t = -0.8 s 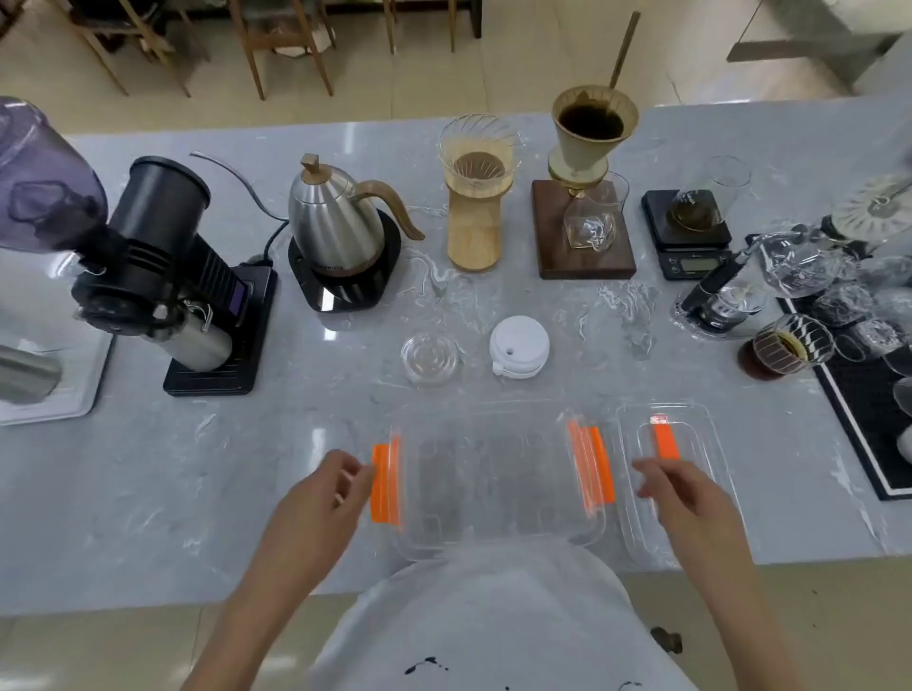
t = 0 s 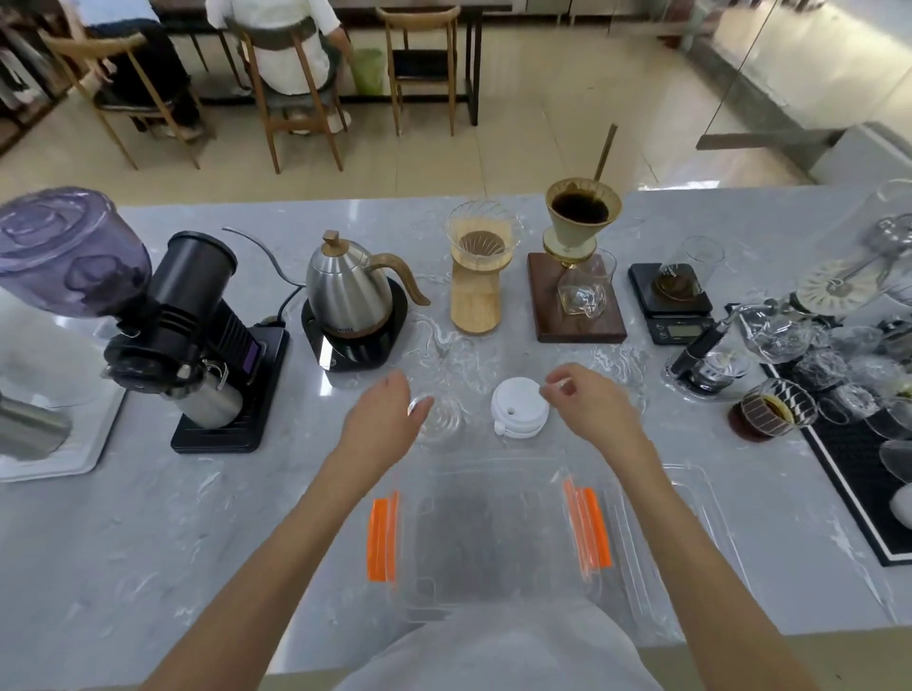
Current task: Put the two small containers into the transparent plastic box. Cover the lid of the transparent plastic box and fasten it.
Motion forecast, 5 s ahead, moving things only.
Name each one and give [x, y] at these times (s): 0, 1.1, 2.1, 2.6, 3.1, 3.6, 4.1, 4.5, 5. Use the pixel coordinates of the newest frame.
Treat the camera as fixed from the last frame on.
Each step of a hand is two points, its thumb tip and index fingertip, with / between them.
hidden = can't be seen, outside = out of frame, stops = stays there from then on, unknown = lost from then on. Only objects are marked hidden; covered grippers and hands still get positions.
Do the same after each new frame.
small clear round container: [437, 419] [351, 399] hidden hidden hidden hidden [458, 533] stops
small white lidded container: [519, 407] [626, 414] [502, 529] [496, 532] [500, 537] [503, 537] [522, 534] stops
transparent lid with orange handle: [681, 550] [681, 550] [681, 550] [681, 550] [681, 550] [681, 550] [681, 550] [715, 536] [494, 508]
left hand: [429, 396]/[404, 401] [349, 370]/[355, 383] [450, 541]/[447, 504] [500, 569]/[446, 516] [456, 541]/[444, 504] [474, 522]/[453, 499] [400, 489]/[390, 450] [406, 481]/[412, 448] [419, 471]/[412, 444]
right hand: [541, 387]/[547, 380] [634, 394]/[622, 390] [501, 561]/[503, 496] [487, 566]/[500, 499] [495, 557]/[500, 497] [493, 541]/[494, 492] [695, 593]/[786, 623] [765, 603]/[796, 589] [571, 473]/[574, 424]

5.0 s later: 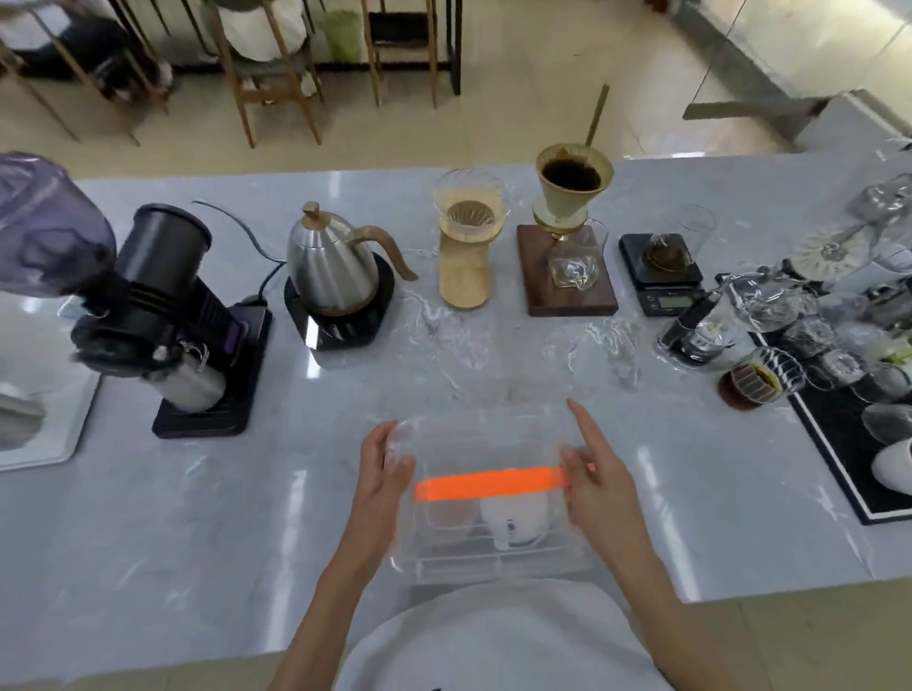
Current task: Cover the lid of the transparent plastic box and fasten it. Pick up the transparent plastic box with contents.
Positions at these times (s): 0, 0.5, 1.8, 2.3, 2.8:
small clear round container: [450, 506] [450, 506] [450, 506] [450, 506] [442, 375]
small white lidded container: [514, 510] [514, 510] [514, 510] [514, 510] [499, 375]
transparent plastic box with orange latches: [487, 506] [487, 506] [487, 506] [492, 507] [475, 359]
transparent lid with orange handle: [490, 483] [493, 489] [493, 487] [492, 490] [475, 340]
left hand: [413, 450]/[404, 422] [412, 464]/[401, 416] [406, 463]/[373, 436] [459, 581]/[392, 482] [440, 393]/[396, 323]
right hand: [566, 446]/[569, 397] [570, 457]/[572, 421] [574, 452]/[572, 452] [557, 561]/[581, 475] [528, 382]/[548, 326]

